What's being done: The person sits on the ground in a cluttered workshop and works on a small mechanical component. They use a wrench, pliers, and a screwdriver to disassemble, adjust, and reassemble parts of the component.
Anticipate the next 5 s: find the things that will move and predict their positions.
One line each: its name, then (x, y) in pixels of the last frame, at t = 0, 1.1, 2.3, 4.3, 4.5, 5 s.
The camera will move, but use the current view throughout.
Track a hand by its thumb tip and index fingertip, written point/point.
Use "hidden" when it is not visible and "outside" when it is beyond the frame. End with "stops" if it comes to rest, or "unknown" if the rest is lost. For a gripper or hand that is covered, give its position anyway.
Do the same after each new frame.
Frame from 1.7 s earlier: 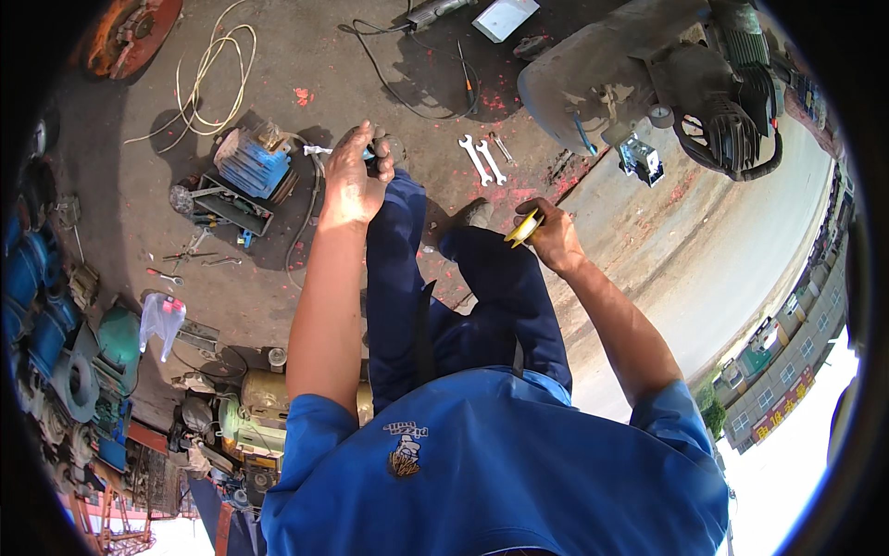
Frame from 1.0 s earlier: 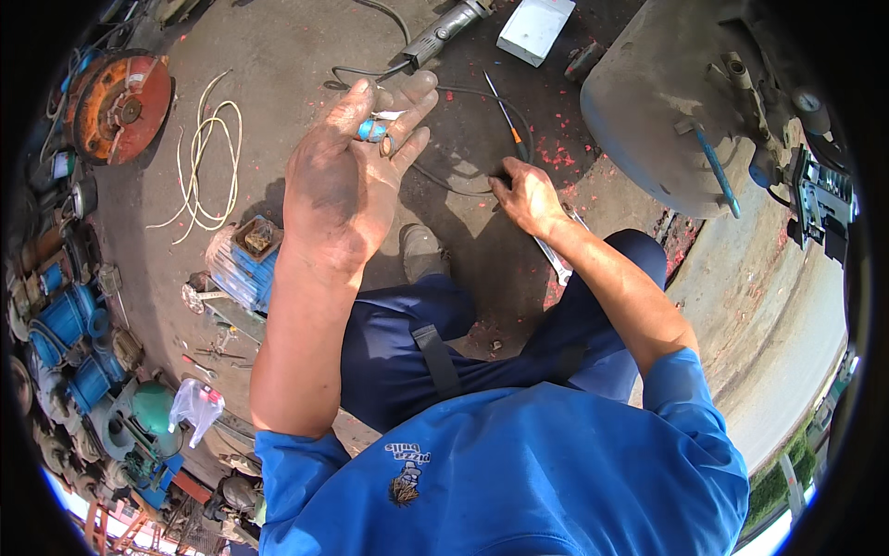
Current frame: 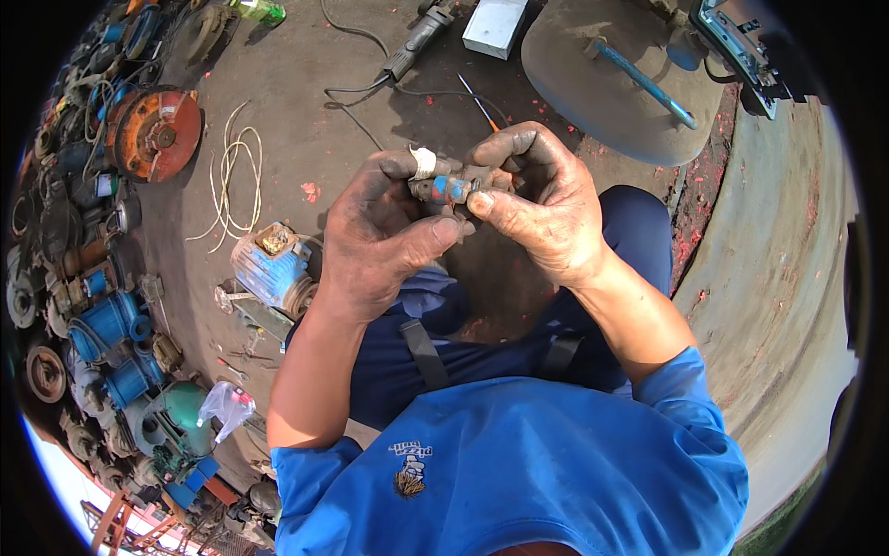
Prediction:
small brass valve with blue paint: (444, 189) (473, 265) (522, 219) (567, 185) (561, 206) (605, 198)
left hand: (439, 222)/(424, 163) (485, 297)/(466, 254) (520, 252)/(514, 215) (560, 152)/(551, 137) (550, 186)/(543, 169) (552, 204)/(554, 191)
right hand: (479, 195)/(481, 167) (526, 275)/(553, 243) (544, 241)/(543, 207) (579, 149)/(565, 151) (559, 167)/(551, 144) (595, 210)/(606, 176)

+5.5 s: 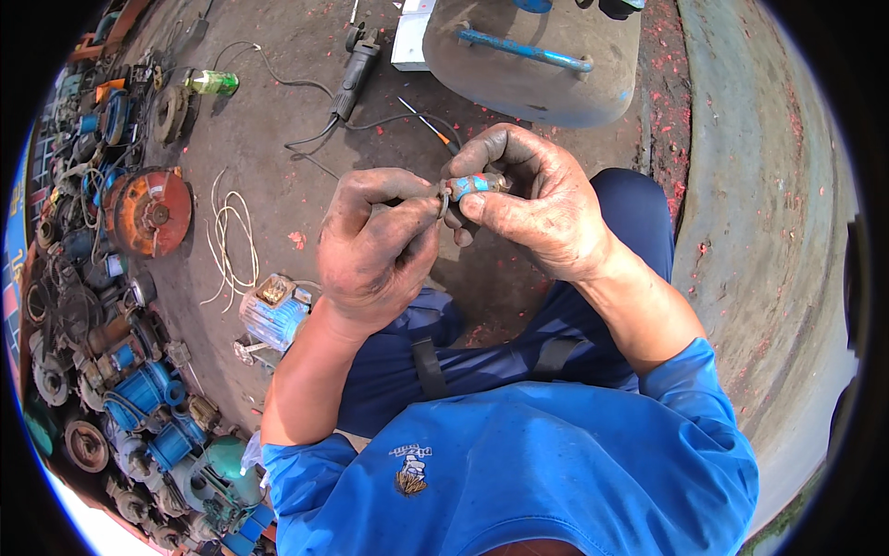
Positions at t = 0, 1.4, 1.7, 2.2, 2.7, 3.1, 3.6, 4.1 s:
small brass valve with blue paint: (472, 185) (465, 201) (448, 211) (452, 200) (447, 211) (446, 196) (446, 212) (451, 205)
left hand: (430, 218)/(433, 206) (426, 230)/(419, 218) (422, 227)/(416, 219) (445, 230)/(423, 189) (449, 247)/(421, 224) (441, 234)/(417, 212) (441, 236)/(417, 227) (433, 228)/(417, 214)
right hand: (464, 203)/(451, 175) (456, 221)/(450, 190) (453, 224)/(449, 206) (454, 225)/(457, 185) (451, 230)/(454, 197) (448, 201)/(447, 190) (452, 227)/(455, 205) (454, 225)/(456, 197)

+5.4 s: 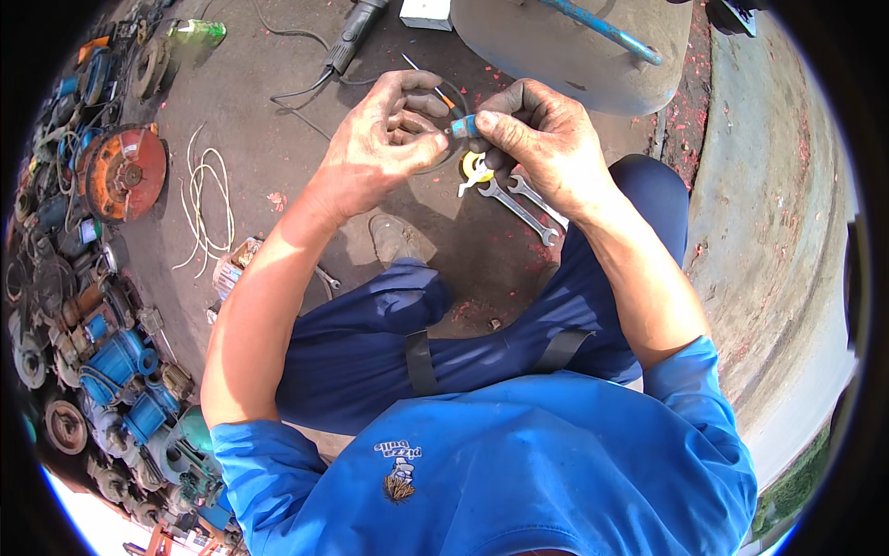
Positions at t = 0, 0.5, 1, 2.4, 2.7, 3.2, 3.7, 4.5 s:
small brass valve with blue paint: (468, 126) (456, 129) (449, 185) (430, 217) (440, 193) (428, 201) (434, 210) (439, 170)
left hand: (449, 138)/(439, 89) (404, 176)/(395, 171) (430, 219)/(413, 180) (433, 249)/(441, 199) (437, 216)/(428, 161) (432, 222)/(413, 187) (444, 234)/(422, 201) (436, 183)/(434, 178)
right hand: (476, 119)/(479, 125) (472, 127)/(465, 123) (463, 203)/(464, 168) (450, 218)/(457, 245) (454, 221)/(455, 194) (469, 205)/(459, 186) (462, 208)/(472, 195) (457, 180)/(470, 169)

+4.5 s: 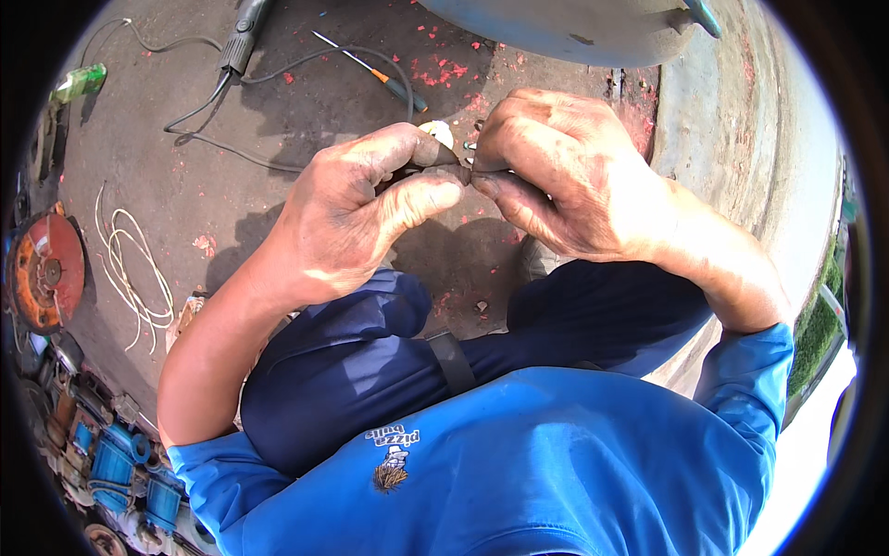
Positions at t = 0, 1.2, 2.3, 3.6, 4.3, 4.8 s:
small brass valve with blue paint: (456, 174) (471, 226) (484, 202) (483, 215) (492, 215) (504, 225)
left hand: (456, 194)/(442, 183) (474, 243)/(476, 212) (484, 212)/(492, 186) (484, 230)/(482, 203) (486, 237)/(480, 210) (507, 234)/(512, 212)
right hand: (489, 186)/(510, 169) (499, 240)/(508, 223) (507, 213)/(512, 197) (515, 228)/(527, 219) (519, 224)/(527, 212) (511, 230)/(503, 213)

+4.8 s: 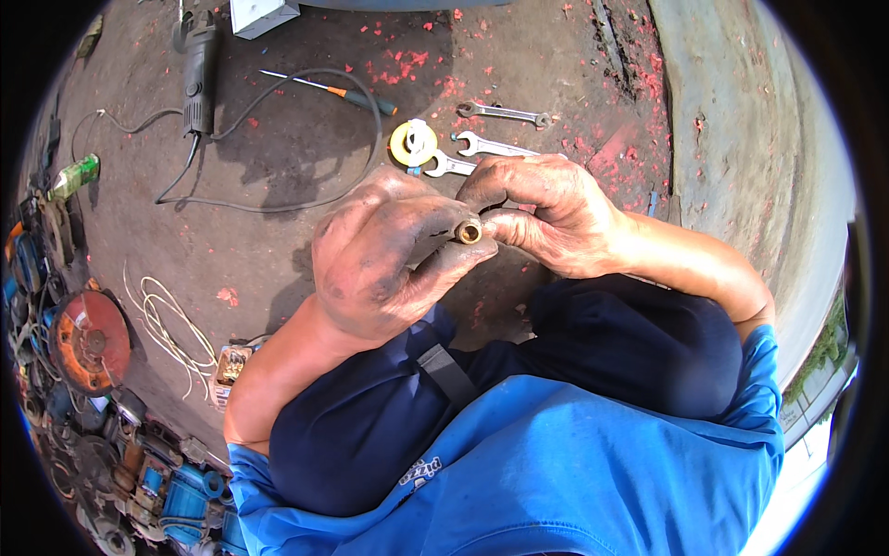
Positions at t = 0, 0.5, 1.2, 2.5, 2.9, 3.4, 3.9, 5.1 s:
left hand: (479, 242)/(463, 216) (472, 241)/(462, 218) (476, 250)/(459, 218) (306, 192)/(321, 189) (310, 174)/(320, 172) (304, 156)/(315, 166) (215, 127)/(235, 124) outside
right hand: (480, 237)/(469, 215) (475, 238)/(461, 219) (476, 237)/(455, 217) (401, 106)/(401, 92) (431, 101)/(431, 84) (335, 88)/(305, 71) (312, 34)/(263, 19) (340, 43)/(331, 41)

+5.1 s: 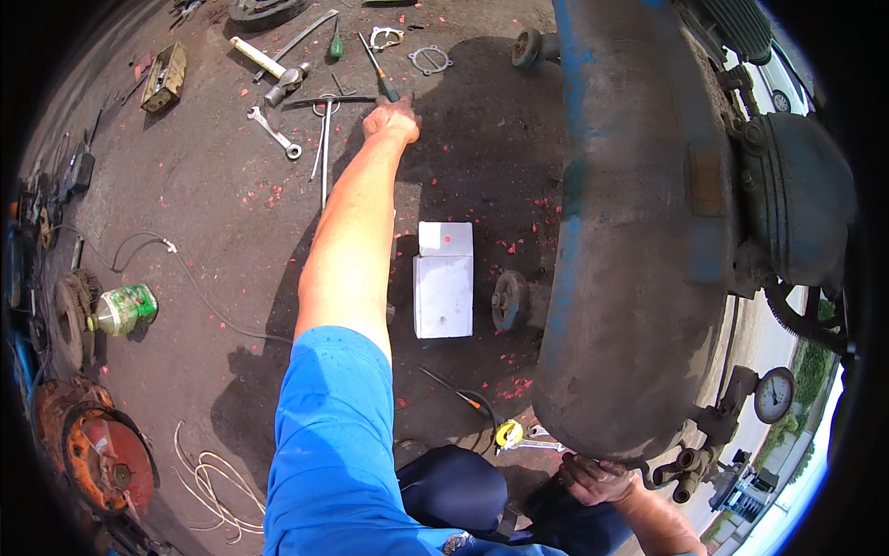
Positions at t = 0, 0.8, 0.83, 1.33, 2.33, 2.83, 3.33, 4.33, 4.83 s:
long screwdriver with dark green and orange handle: (381, 75) (369, 175) (367, 189) (562, 552) (717, 526) (707, 528) (692, 518) (691, 529) (692, 520)
left hand: (422, 120)/(408, 95) (327, 196)/(317, 190) (317, 225)/(309, 212) (517, 528)/(536, 536) (670, 520)/(662, 515) (668, 507)/(693, 475) (668, 518)/(707, 487) (665, 516)/(668, 495) (665, 515)/(662, 499)
right hand: (574, 476)/(567, 469) (573, 474)/(567, 468) (572, 473)/(568, 467) (524, 539)/(518, 507) (689, 520)/(685, 512) (690, 514)/(689, 505) (677, 508)/(676, 501) (681, 520)/(682, 517) (678, 515)/(677, 512)

